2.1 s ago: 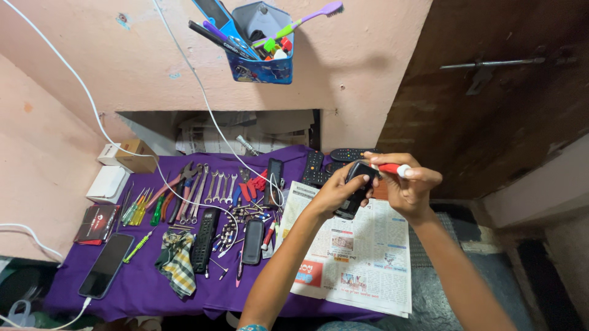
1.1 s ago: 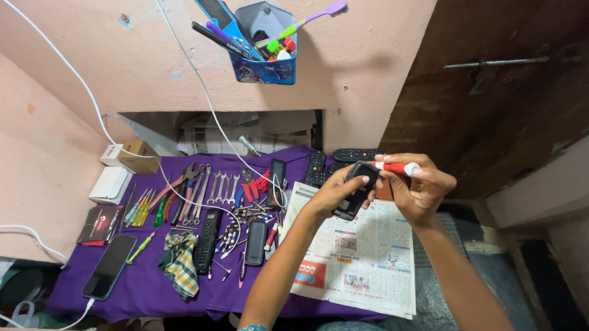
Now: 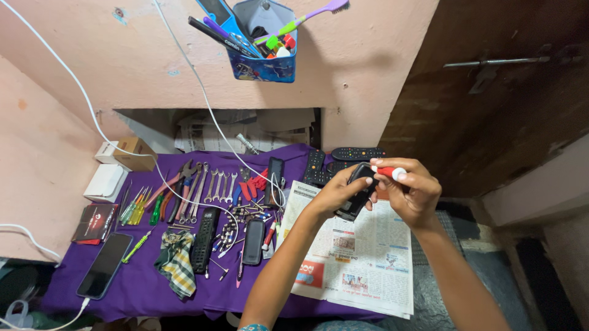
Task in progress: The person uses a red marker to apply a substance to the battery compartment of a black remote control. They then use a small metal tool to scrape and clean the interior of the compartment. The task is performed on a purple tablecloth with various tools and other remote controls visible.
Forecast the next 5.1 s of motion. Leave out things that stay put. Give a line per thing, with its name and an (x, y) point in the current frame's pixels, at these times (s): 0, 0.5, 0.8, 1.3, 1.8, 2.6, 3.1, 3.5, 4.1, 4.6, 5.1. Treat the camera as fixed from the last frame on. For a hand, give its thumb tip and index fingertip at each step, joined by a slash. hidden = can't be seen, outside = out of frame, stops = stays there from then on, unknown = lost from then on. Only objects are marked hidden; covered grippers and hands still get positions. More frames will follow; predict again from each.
red and white screwdriver: (386, 171) (395, 165) (394, 163) (392, 162) (395, 159) (393, 155) (391, 153) (389, 158) (388, 155) (382, 158) (381, 158)
left hand: (371, 178)/(378, 180) (371, 177)/(381, 171) (371, 177)/(381, 169) (368, 175)/(379, 168) (367, 175)/(378, 167) (363, 173)/(373, 163) (365, 176)/(377, 165) (365, 173)/(374, 169) (364, 175)/(375, 168) (361, 173)/(370, 165) (360, 175)/(369, 166)
right hand: (381, 175)/(400, 170) (386, 169)/(419, 166) (386, 168)/(416, 164) (382, 169)/(414, 161) (386, 163)/(418, 158) (381, 164)/(419, 154) (385, 157)/(413, 146) (380, 163)/(411, 156) (377, 161)/(409, 152) (380, 162)/(403, 155) (376, 164)/(398, 155)

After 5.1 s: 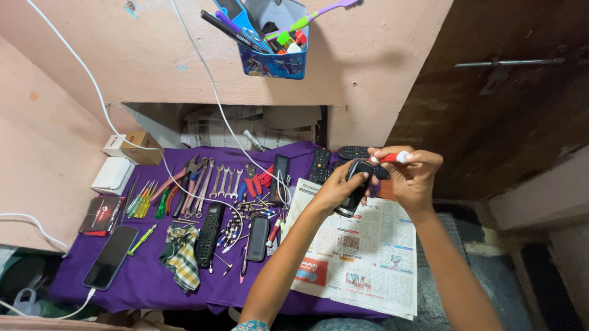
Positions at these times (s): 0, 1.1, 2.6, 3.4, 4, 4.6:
red and white screwdriver: (388, 158) (389, 158) (418, 154) (386, 181) (376, 180) (377, 173)
left hand: (366, 174)/(376, 166) (365, 175)/(375, 167) (351, 157)/(368, 158) (350, 158)/(366, 163) (352, 159)/(363, 165) (350, 158)/(361, 165)
right hand: (384, 163)/(407, 155) (382, 164)/(410, 156) (410, 155)/(449, 154) (375, 187)/(403, 177) (367, 188)/(387, 174) (385, 180)/(392, 167)

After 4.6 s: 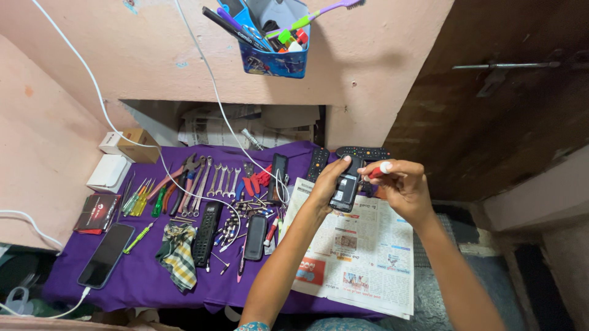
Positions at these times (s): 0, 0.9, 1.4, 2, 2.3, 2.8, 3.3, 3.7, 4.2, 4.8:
red and white screwdriver: (375, 172) (374, 170) (369, 167) (368, 162) stops
right hand: (383, 179)/(389, 166) (373, 176)/(388, 161) (365, 177)/(381, 159) (363, 172)/(381, 151) (363, 172)/(379, 153) (364, 171)/(379, 150) stops

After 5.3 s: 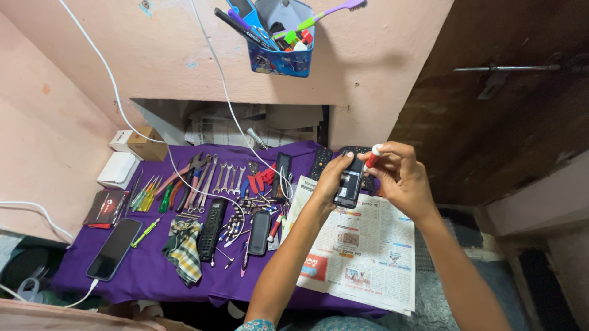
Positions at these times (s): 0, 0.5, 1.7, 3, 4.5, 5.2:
black mobile phone with open battery compartment: (349, 180) (348, 181) (348, 182) (388, 186) (397, 178) (401, 179)
red and white screwdriver: (371, 160) (372, 160) (411, 142) hidden (388, 184) (382, 179)
left hand: (351, 153)/(361, 158) (350, 153)/(359, 158) (350, 158)/(364, 166) (386, 182)/(385, 165) (390, 192)/(379, 193) (377, 190)/(392, 172)
right hand: (370, 169)/(381, 149) (369, 169)/(383, 148) (411, 146)/(425, 132) (390, 191)/(385, 181) (398, 187)/(397, 179) (411, 165)/(395, 158)

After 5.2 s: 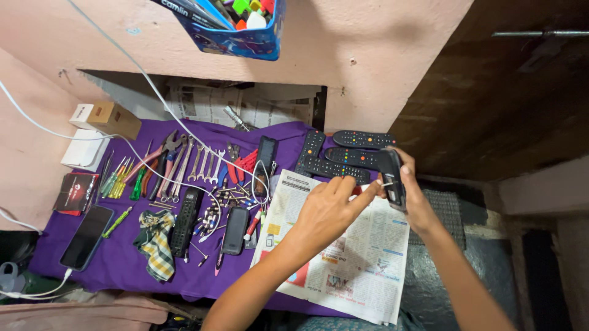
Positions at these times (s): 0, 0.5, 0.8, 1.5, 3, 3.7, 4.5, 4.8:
black mobile phone with open battery compartment: (393, 180) (386, 181) (383, 180) (380, 176) (376, 172) stops
left hand: (355, 202)/(376, 182) (358, 198)/(370, 184) (366, 197)/(368, 188) (360, 197)/(360, 179) (355, 195)/(355, 182) (349, 191)/(356, 169) (349, 200)/(357, 187) (353, 203)/(361, 186)
right hand: (406, 166)/(390, 151) (401, 156)/(380, 146) (397, 156)/(376, 145) (395, 154)/(375, 141) (392, 147)/(374, 134) (387, 150)/(370, 137) (392, 145)/(366, 134) (390, 148)/(364, 139)

